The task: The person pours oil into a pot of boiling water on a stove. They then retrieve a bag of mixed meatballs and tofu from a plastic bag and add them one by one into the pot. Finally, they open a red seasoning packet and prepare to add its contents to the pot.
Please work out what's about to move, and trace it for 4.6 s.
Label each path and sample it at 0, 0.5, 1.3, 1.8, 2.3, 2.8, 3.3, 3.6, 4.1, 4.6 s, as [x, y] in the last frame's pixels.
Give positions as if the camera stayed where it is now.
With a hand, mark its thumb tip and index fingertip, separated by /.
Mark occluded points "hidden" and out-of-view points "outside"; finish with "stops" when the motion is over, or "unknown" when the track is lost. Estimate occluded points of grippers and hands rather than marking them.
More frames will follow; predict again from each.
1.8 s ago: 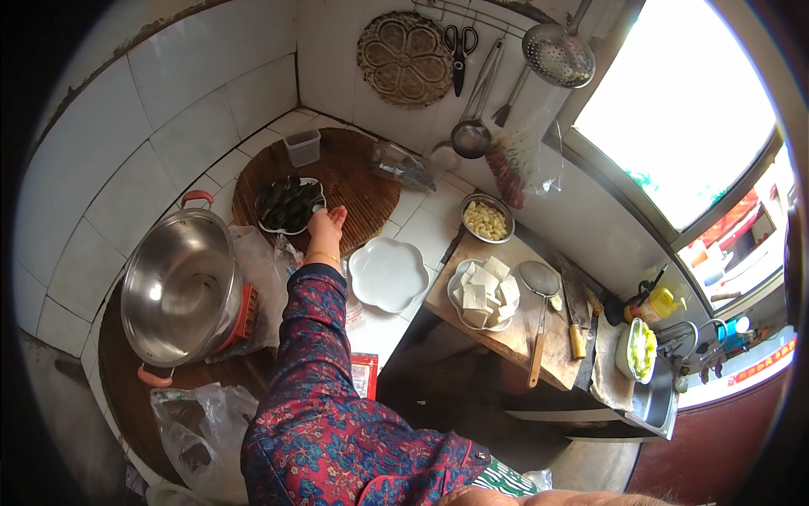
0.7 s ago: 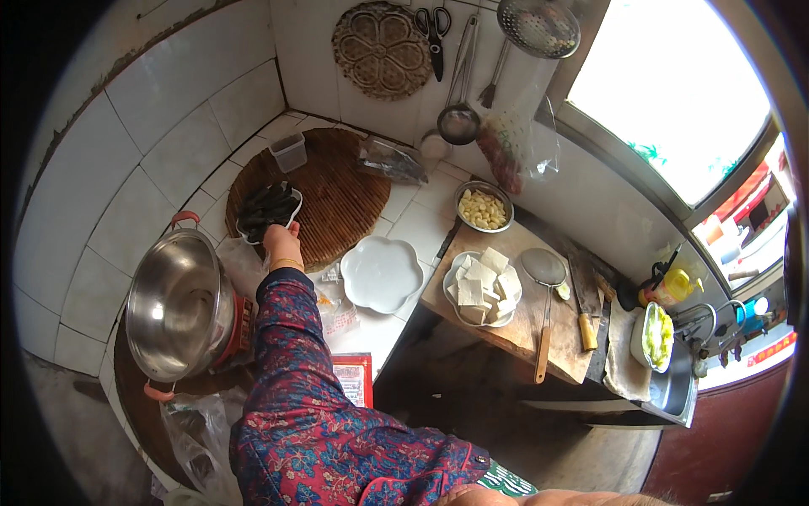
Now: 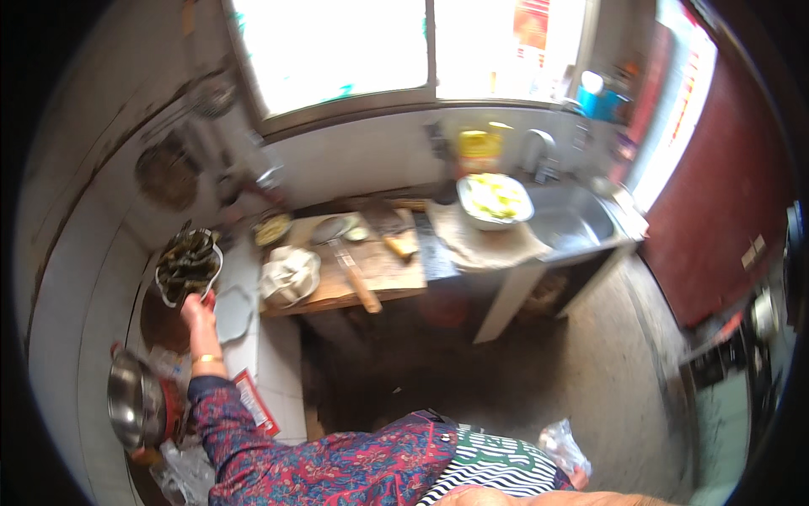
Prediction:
white scalloped dish: [190, 271] [523, 249] [748, 330] [767, 367] hidden hidden hidden hidden hidden hidden
pile of dark kelp pieces: [188, 262] [473, 228] [723, 328] [747, 362] [763, 367] hidden hidden hidden hidden hidden
clear plastic bag of mixed meatballs: [562, 449] [577, 485] outside outside [683, 498] [692, 495] [698, 497] [700, 492] [702, 491] [711, 490]
left hand: [197, 294]/[197, 287] [433, 261]/[433, 263] [715, 326]/[717, 329] [746, 356]/[746, 360] [767, 355]/[767, 359] unknown
right hand: [574, 464]/[576, 461] [596, 498]/[600, 497] outside outside [693, 502]/[694, 503] [704, 500]/[704, 501] [708, 501]/[707, 502] [711, 497]/[709, 499] unknown

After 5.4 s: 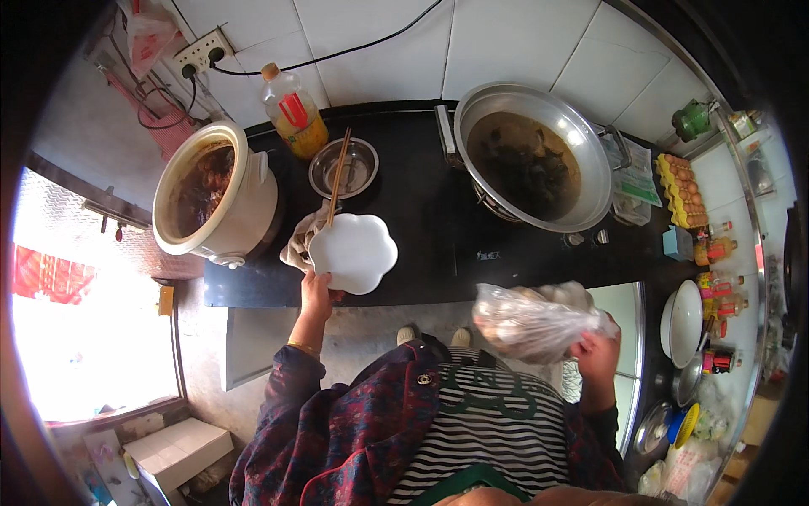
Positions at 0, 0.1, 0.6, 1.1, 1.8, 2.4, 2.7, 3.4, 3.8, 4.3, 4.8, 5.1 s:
white scalloped dish: [353, 253] [344, 247] [325, 236] stops
clear plastic bag of mixed meatballs: [533, 323] [509, 310] [398, 252] [392, 249] [392, 249] [392, 249] [405, 247] [402, 247] [398, 265] [394, 267] [380, 265] [374, 269]
left hand: [326, 274]/[331, 269] [322, 269]/[326, 264] [310, 284]/[315, 279] [324, 266]/[321, 254] [433, 136]/[408, 117] [375, 181]/[369, 165] [395, 258]/[395, 225] [398, 249]/[398, 235] [360, 269]/[359, 257] [349, 268]/[345, 251] [294, 267]/[285, 252] [288, 305]/[284, 275]
right hand: [576, 337]/[583, 321] [555, 315]/[558, 297] [416, 243]/[404, 235] [480, 267]/[466, 226] [608, 135]/[604, 126] [625, 167]/[619, 155] [438, 254]/[432, 224] [433, 209]/[427, 190] [411, 244]/[409, 230] [416, 229]/[410, 224] [450, 199]/[437, 192] [451, 262]/[423, 255]

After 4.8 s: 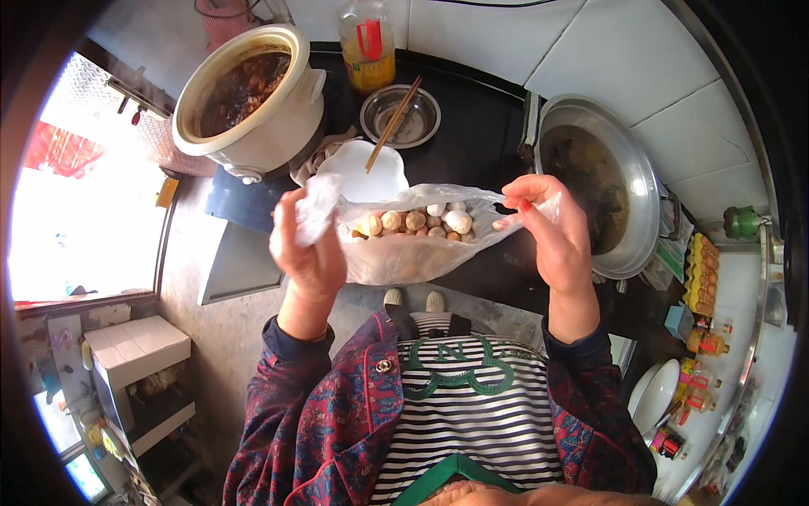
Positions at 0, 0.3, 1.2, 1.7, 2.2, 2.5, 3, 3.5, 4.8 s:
clear plastic bag of mixed meatballs: [412, 234] [405, 237] [411, 260] [401, 258] [400, 258] [400, 263] [413, 268] stops
handful of brown meatballs: hidden hidden hidden hidden hidden hidden [474, 258] [580, 196] [572, 216]
left hand: [323, 211]/[319, 190] [306, 255]/[313, 220] [350, 383]/[352, 275] [335, 380]/[347, 268] [340, 378]/[356, 269] [346, 384]/[361, 268] [362, 382]/[371, 259] [355, 382]/[365, 261] [362, 403]/[384, 277]
right hand: [524, 202]/[512, 188] [513, 277]/[494, 263] [451, 263]/[437, 240] [428, 244]/[419, 230] [414, 243]/[399, 228] [425, 234]/[413, 220] [486, 257]/[468, 236] [582, 189]/[584, 176] [425, 267]/[414, 246]

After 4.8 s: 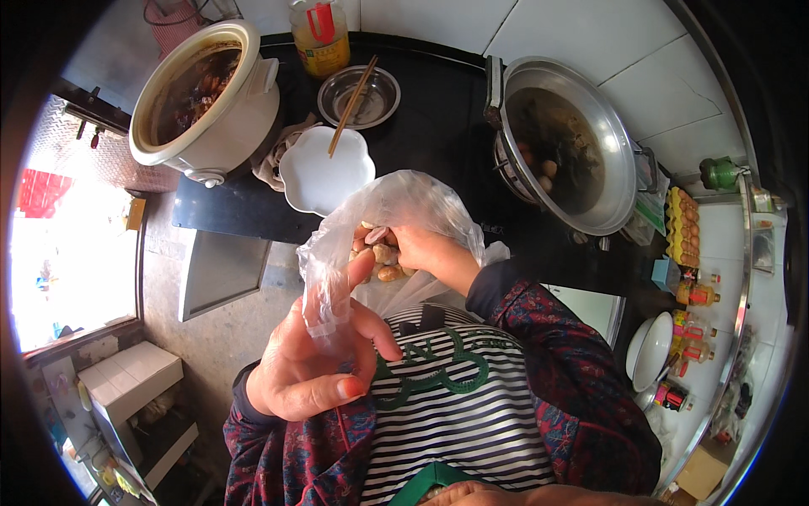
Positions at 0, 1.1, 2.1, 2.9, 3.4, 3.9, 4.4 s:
clear plastic bag of mixed meatballs: [392, 247] [410, 249] [392, 255] [380, 246] [423, 242] [420, 247] [419, 255]
handful of tofu cubes and meatballs: hidden [479, 224] [569, 121] [569, 121] [569, 121] hidden hidden
handful of white fish balls: hidden hidden hidden hidden [427, 230] [570, 135] [568, 133]
left hand: [354, 398]/[357, 257] [370, 370]/[353, 228] [359, 388]/[351, 234] [342, 362]/[344, 221] [351, 366]/[349, 203] [361, 385]/[358, 226] [383, 395]/[379, 238]
right hand: [402, 247]/[387, 227] [498, 226]/[474, 199] [362, 253]/[347, 235] [374, 246]/[360, 245] [428, 230]/[405, 227] [578, 111]/[583, 105] [400, 267]/[365, 244]

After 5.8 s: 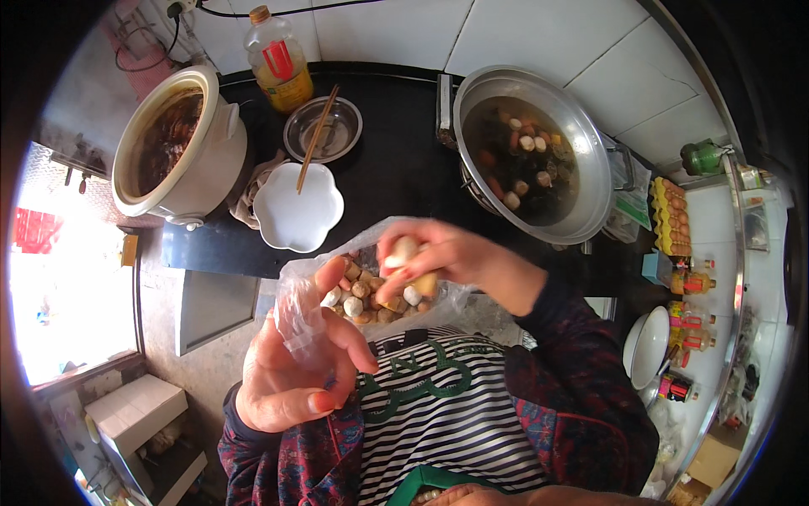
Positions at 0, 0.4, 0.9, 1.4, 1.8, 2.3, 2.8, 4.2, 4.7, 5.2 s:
clear plastic bag of mixed meatballs: [377, 286] [373, 289] [357, 295] [349, 312] [351, 312] [358, 315] [368, 315] [355, 305] [367, 304] [386, 297]
handful of fish balls and tofu: [410, 263] [563, 157] [533, 162] [533, 162] [533, 162] [533, 162] [533, 162] hidden hidden hidden
left hand: [329, 409]/[321, 257] [326, 411]/[323, 258] [324, 420]/[337, 272] [328, 432]/[327, 284] [328, 437]/[340, 295] [332, 441]/[340, 299] [338, 439]/[342, 293] [305, 456]/[328, 271] [309, 452]/[333, 271] [315, 447]/[337, 261]
right hand: [416, 271]/[387, 255] [560, 134]/[557, 125] [431, 293]/[416, 287] [423, 299]/[382, 273] [403, 297]/[375, 259] [397, 288]/[373, 257] [388, 270]/[370, 248] [382, 270]/[358, 258] [383, 270]/[361, 261] [469, 251]/[457, 232]

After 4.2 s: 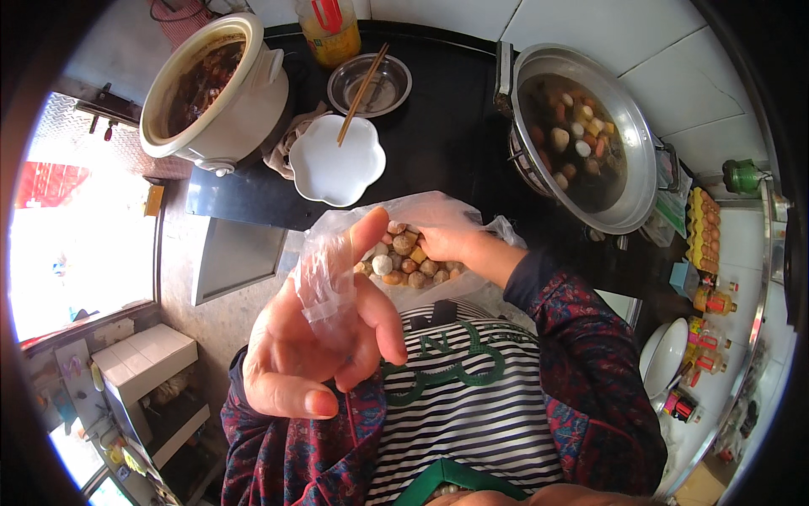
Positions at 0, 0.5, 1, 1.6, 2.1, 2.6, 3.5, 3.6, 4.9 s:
clear plastic bag of mixed meatballs: [407, 253] [421, 254] [445, 248] [433, 257] [392, 260] [396, 257] [438, 251] [439, 250] [427, 266]
handful of mixed meatballs: hidden hidden [540, 198] [570, 130] stops
left hand: [327, 426]/[375, 216] [332, 422]/[382, 217] [341, 416]/[389, 205] [348, 433]/[380, 181] [286, 424]/[340, 221] [303, 428]/[373, 235] [334, 417]/[403, 214] [332, 420]/[405, 213] [338, 459]/[409, 235]
right hand: [418, 233]/[395, 218] [418, 234]/[396, 223] [519, 220]/[509, 199] [488, 257]/[466, 246] [381, 231]/[367, 244] [401, 246]/[387, 226] [420, 241]/[413, 232] [425, 242]/[418, 233] [443, 277]/[411, 267]

